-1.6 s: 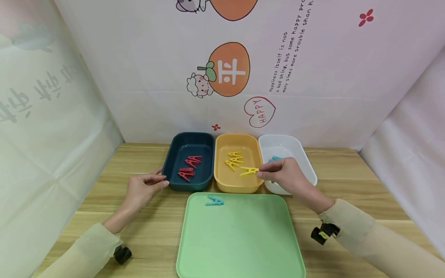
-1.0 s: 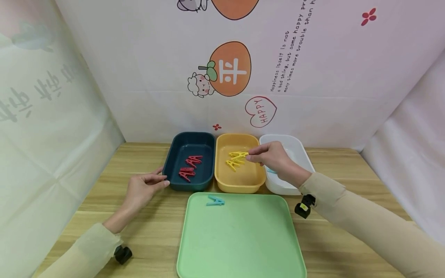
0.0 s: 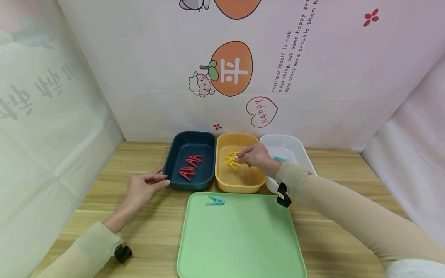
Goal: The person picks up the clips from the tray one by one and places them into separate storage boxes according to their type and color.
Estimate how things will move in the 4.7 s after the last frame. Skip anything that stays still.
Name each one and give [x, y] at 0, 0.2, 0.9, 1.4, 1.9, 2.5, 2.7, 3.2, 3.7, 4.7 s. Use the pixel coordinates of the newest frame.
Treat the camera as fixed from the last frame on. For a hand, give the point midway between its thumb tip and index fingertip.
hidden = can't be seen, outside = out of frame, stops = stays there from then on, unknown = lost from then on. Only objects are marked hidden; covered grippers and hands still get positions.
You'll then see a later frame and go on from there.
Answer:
light blue clip: [216, 202] [216, 202] [216, 202] [216, 202] [216, 202] [216, 202] [216, 202] [216, 202] [217, 201] [235, 211]
right hand: [241, 159] [239, 160] [248, 161] [260, 174] [269, 193] [260, 209] [252, 210] [233, 206] [226, 203] [245, 212]

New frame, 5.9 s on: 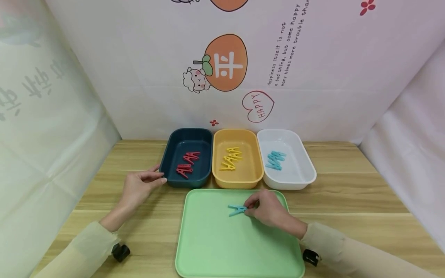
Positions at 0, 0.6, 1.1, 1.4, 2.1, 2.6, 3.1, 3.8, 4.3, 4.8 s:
light blue clip: [238, 210] [241, 210] [244, 207] [245, 202] [259, 176] [272, 155] [279, 149] [276, 154] [275, 170] [275, 170]
right hand: [249, 211] [252, 210] [254, 207] [257, 202] [271, 177] [282, 157] [290, 151] [287, 153] [289, 158] unknown

